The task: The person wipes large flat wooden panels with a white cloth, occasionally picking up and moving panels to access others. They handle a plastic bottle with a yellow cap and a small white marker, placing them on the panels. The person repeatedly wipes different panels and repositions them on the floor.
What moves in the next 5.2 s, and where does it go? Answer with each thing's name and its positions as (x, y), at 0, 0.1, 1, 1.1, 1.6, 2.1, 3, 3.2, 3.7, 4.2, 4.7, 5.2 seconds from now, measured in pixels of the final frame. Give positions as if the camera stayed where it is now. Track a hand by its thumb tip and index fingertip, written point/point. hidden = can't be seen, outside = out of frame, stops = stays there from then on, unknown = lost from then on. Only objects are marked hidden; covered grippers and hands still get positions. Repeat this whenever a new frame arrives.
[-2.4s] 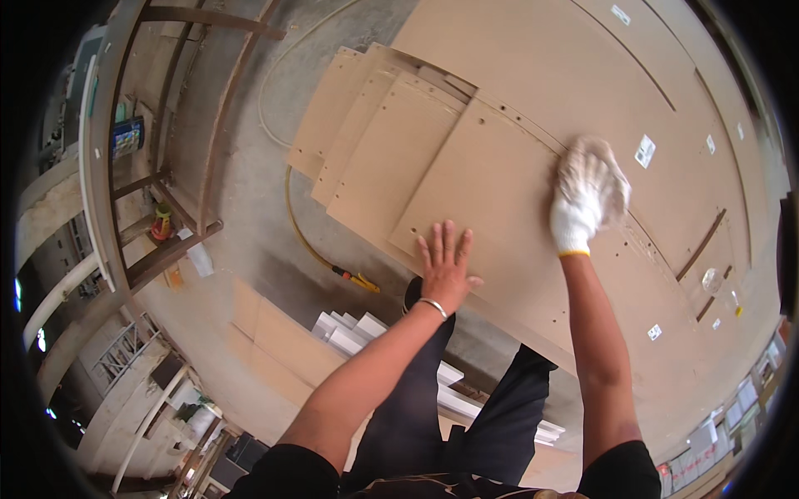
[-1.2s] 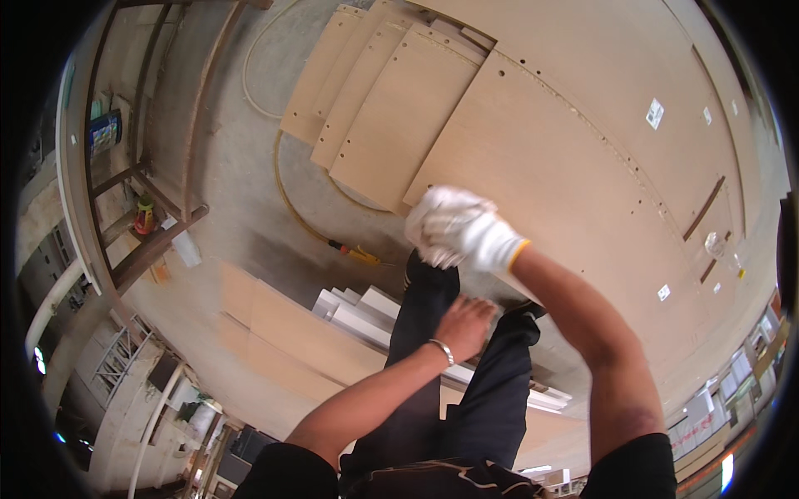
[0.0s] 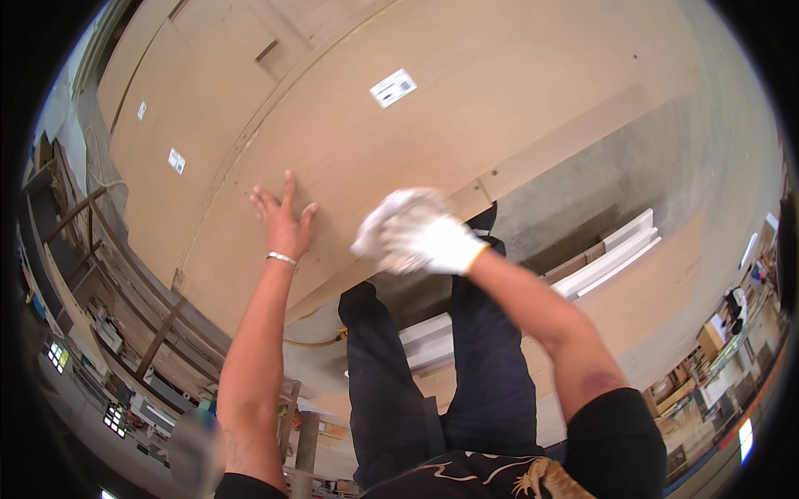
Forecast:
white cloth: (393, 225) (500, 159) (626, 42) (630, 44) (642, 106) (706, 140) (523, 260) (554, 236) (476, 148) (629, 75) outside outside
long wooden panel: (399, 131) (399, 131) (390, 120) (391, 118) (399, 161) (436, 213) (402, 138) (405, 134) (412, 102) (421, 150) stops
left hand: (314, 205)/(289, 169) (309, 211)/(285, 174) (415, 220)/(385, 168) (417, 218)/(388, 166) (409, 233)/(402, 202) (434, 341)/(430, 295) (319, 58)/(300, 80) (309, 71)/(295, 86) (385, 100)/(356, 65) (396, 113)/(362, 74) (403, 122)/(372, 80) (428, 115)/(392, 77)
right hand: (411, 252)/(403, 240) (494, 188)/(488, 170) (627, 44)/(625, 55) (627, 43)/(624, 53) (633, 93)/(629, 86) (703, 126)/(693, 122) (564, 265)/(543, 246) (569, 245)/(562, 228) (471, 169)/(471, 150) (597, 68)/(620, 55) outside outside

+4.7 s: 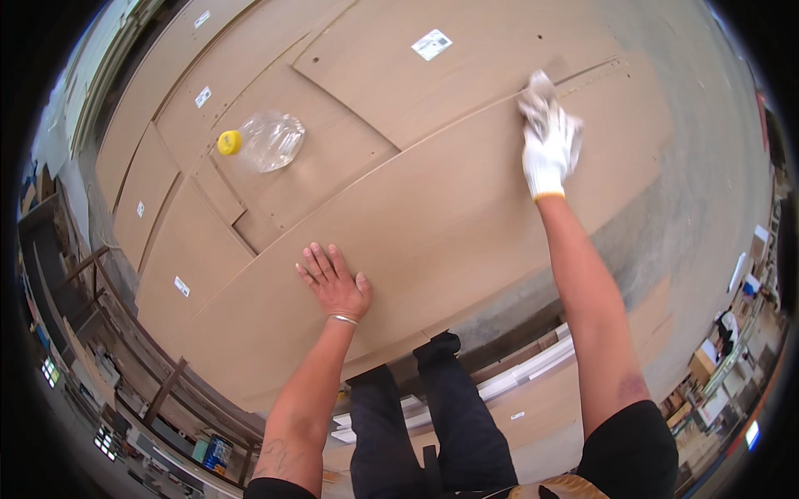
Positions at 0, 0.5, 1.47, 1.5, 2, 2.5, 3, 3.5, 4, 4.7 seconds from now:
white cloth: (549, 119) (483, 120) (179, 324) (180, 327) (190, 335) (260, 390) (268, 374) (287, 362) (338, 349) (333, 359)
long wooden panel: (399, 256) (399, 256) (399, 256) (399, 256) (352, 188) (352, 191) (368, 235) stops
left hand: (359, 274)/(330, 244) (379, 267)/(347, 237) (296, 362)/(264, 340) (297, 362)/(266, 339) (289, 357)/(264, 337) (279, 356)/(259, 338) (315, 375)/(303, 364) (302, 407)/(294, 403) (265, 375)/(242, 368) (296, 334)/(263, 319)
right hand: (530, 122)/(551, 102) (453, 146)/(448, 115) (190, 337)/(180, 332) (196, 342)/(187, 338) (211, 351)/(202, 348) (252, 377)/(246, 377) (283, 381)/(277, 381) (303, 371)/(294, 369) (360, 364)/(343, 361) (345, 372)/(334, 362)

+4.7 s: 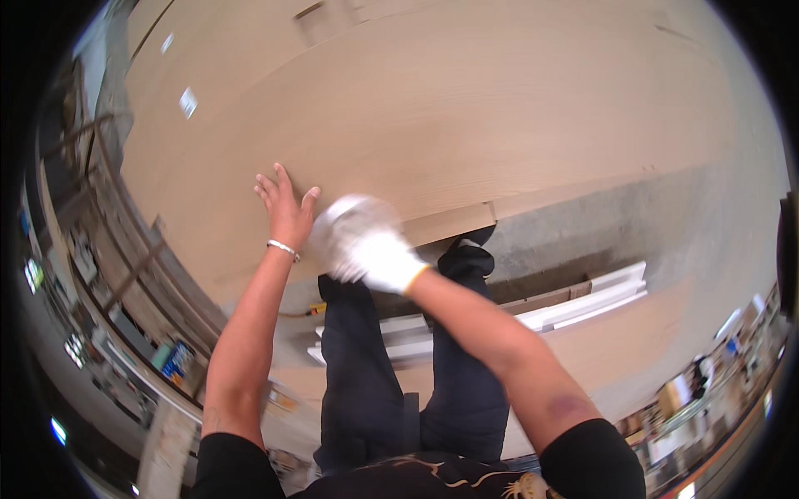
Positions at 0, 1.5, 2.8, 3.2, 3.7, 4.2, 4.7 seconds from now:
white cloth: (352, 231) (520, 163) (383, 291) (437, 339) (460, 375) (390, 472) (331, 450)
long wooden panel: (418, 131) (418, 131) (433, 170) (405, 159) (446, 171) (416, 291) (387, 271)
left hand: (313, 190)/(275, 163) (401, 160)/(374, 95) (331, 250)/(322, 227) (273, 334)/(275, 313) (251, 337)/(250, 330) (275, 423)/(283, 419) (503, 447)/(499, 442)
right hand: (364, 251)/(352, 235) (493, 183)/(504, 156) (405, 306)/(404, 283) (447, 300)/(446, 280) (506, 349)/(508, 329) (436, 484)/(428, 465) (355, 456)/(355, 444)

